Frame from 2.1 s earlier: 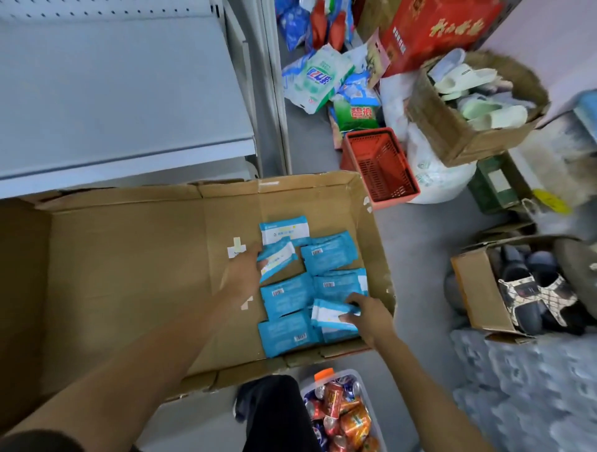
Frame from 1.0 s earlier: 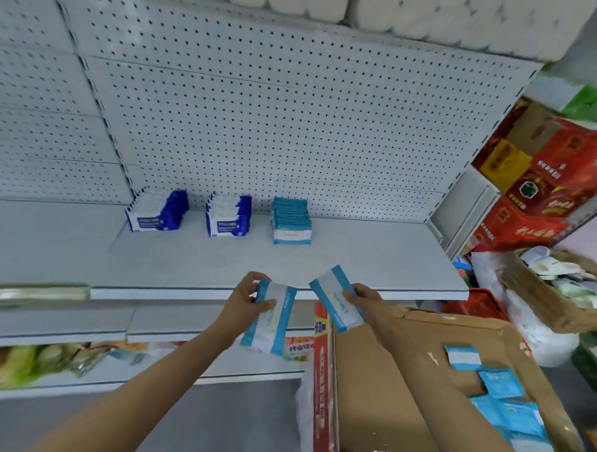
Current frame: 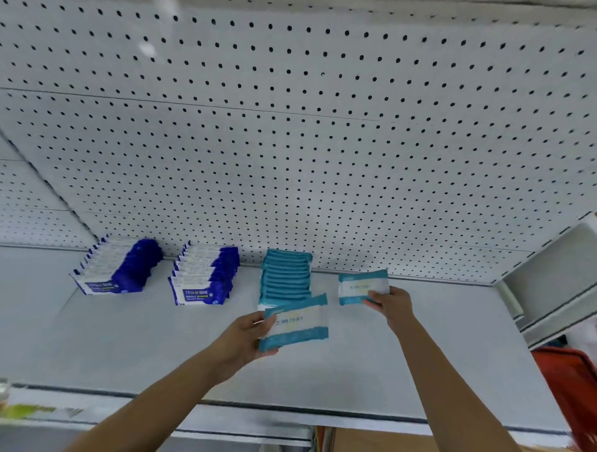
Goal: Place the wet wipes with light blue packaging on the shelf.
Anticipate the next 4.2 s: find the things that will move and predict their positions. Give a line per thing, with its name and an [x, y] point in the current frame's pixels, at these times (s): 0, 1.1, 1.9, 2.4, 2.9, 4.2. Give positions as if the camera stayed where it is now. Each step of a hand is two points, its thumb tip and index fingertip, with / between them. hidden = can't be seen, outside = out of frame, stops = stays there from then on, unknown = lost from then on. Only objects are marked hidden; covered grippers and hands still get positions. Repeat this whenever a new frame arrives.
light blue wet wipes pack: [294, 322] [357, 284] [365, 274] stops
light blue wet wipes pack: [363, 287] [368, 259] [368, 259] hidden hidden hidden
left hand: [274, 319]/[282, 319] [342, 276]/[346, 272] [349, 267]/[342, 263] [335, 298]/[337, 278] outside outside
right hand: [368, 297]/[370, 293] [376, 275]/[375, 275] [385, 272]/[390, 271] [370, 305]/[376, 286] outside outside

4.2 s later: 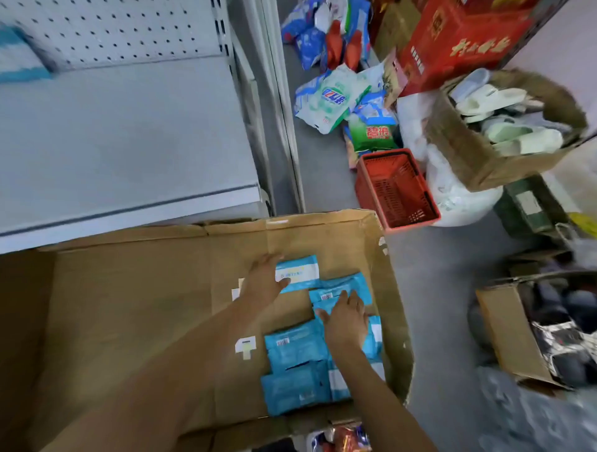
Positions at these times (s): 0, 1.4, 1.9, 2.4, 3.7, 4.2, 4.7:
light blue wet wipes pack: [298, 274] outside outside outside [5, 77] stops
light blue wet wipes pack: [336, 296] [14, 199] outside outside hidden hidden hidden
left hand: [288, 282]/[281, 257] outside outside outside outside outside [19, 151]/[12, 117]
right hand: [319, 304]/[347, 288] [87, 182]/[114, 184] outside outside [14, 73]/[29, 80] outside [60, 149]/[75, 116]

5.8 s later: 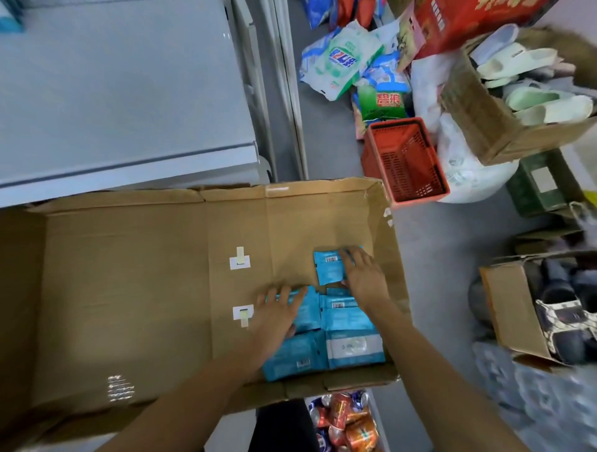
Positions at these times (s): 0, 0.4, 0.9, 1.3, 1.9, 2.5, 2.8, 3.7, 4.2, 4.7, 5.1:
light blue wet wipes pack: [303, 309] [259, 275] [208, 254] [45, 204] outside outside outside outside outside hidden hidden
light blue wet wipes pack: [331, 267] [325, 252] [305, 255] [212, 213] outside outside outside [6, 102] outside outside outside
left hand: [294, 322]/[302, 285] [259, 281]/[263, 274] [201, 243]/[215, 250] [75, 202]/[55, 177] outside outside outside outside outside outside outside
right hand: [348, 290]/[346, 257] [333, 271]/[337, 243] [304, 247]/[309, 258] [216, 200]/[229, 202] outside outside outside outside outside outside/[5, 40] outside

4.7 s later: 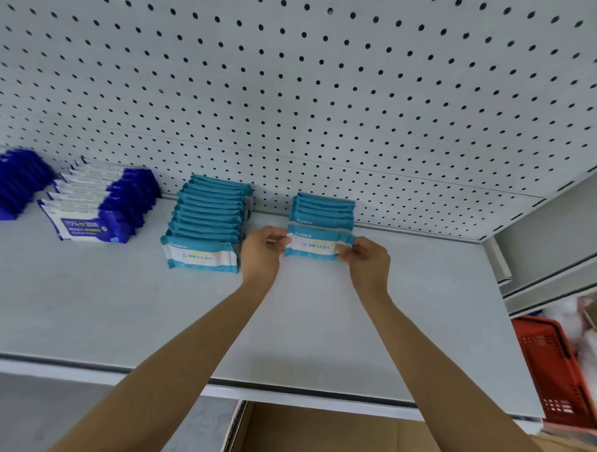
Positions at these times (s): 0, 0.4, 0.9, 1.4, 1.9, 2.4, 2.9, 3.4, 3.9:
left hand: [286, 239]/[287, 237] [281, 240]/[286, 227] [428, 364]/[419, 320] unknown
right hand: [340, 251]/[350, 263] [342, 244]/[348, 239] [475, 386]/[474, 335] unknown

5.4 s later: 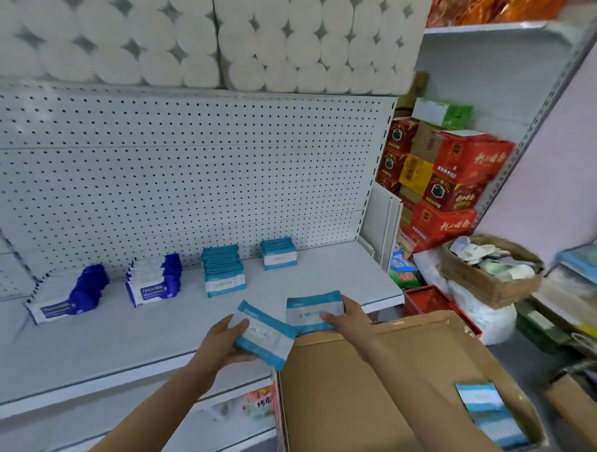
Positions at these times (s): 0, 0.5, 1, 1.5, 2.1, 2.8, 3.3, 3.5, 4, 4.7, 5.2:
light blue wet wipes pack: [263, 335] [221, 315] [234, 277] [247, 269] [269, 270] [284, 276] [283, 268] stops
light blue wet wipes pack: [314, 312] [272, 296] [278, 266] [283, 260] [283, 261] [283, 261] hidden hidden hidden hidden hidden
left hand: [250, 319]/[251, 321] [200, 320]/[201, 309] [220, 274]/[219, 264] [237, 263]/[235, 254] [257, 268]/[257, 261] [274, 273]/[271, 274] [269, 264]/[268, 265] [270, 258]/[266, 258] [259, 241]/[259, 229] [248, 301]/[252, 281] [349, 335]/[351, 315]
right hand: [320, 314]/[322, 305] [276, 298]/[278, 292] [282, 268]/[284, 262] [289, 257]/[293, 257] [296, 245]/[298, 247] [297, 266]/[298, 266] [295, 258]/[298, 259] [296, 256]/[299, 255] [283, 240]/[285, 229] [278, 301]/[285, 281] [384, 341]/[386, 317]

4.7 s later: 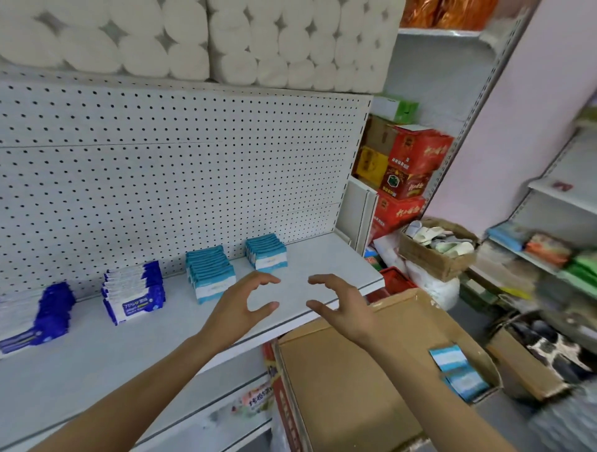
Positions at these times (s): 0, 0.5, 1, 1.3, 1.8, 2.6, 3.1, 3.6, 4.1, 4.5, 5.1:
light blue wet wipes pack: hidden [436, 400] [436, 400] [436, 400] [439, 398] [417, 385] [373, 333] [337, 325] [270, 328] [221, 327] [226, 303]
light blue wet wipes pack: [466, 382] [466, 382] [466, 382] [466, 382] [472, 368] [456, 347] [432, 315] [395, 311] [336, 308] [280, 302] [276, 269]
left hand: [279, 303]/[279, 283] [374, 322]/[373, 303] [432, 316]/[427, 299] [450, 325]/[443, 309] [453, 381]/[439, 368] [426, 370]/[420, 354] [402, 331]/[388, 323] [351, 317]/[349, 318] [271, 312]/[268, 309] [221, 329]/[215, 314] [228, 289]/[224, 287]
right hand: [309, 299]/[310, 279] [406, 323]/[401, 301] [454, 320]/[448, 302] [476, 327]/[470, 314] [482, 369]/[471, 361] [460, 342]/[450, 338] [433, 315]/[430, 312] [393, 311]/[393, 303] [336, 306]/[336, 299] [285, 300]/[288, 293] [283, 269]/[283, 264]

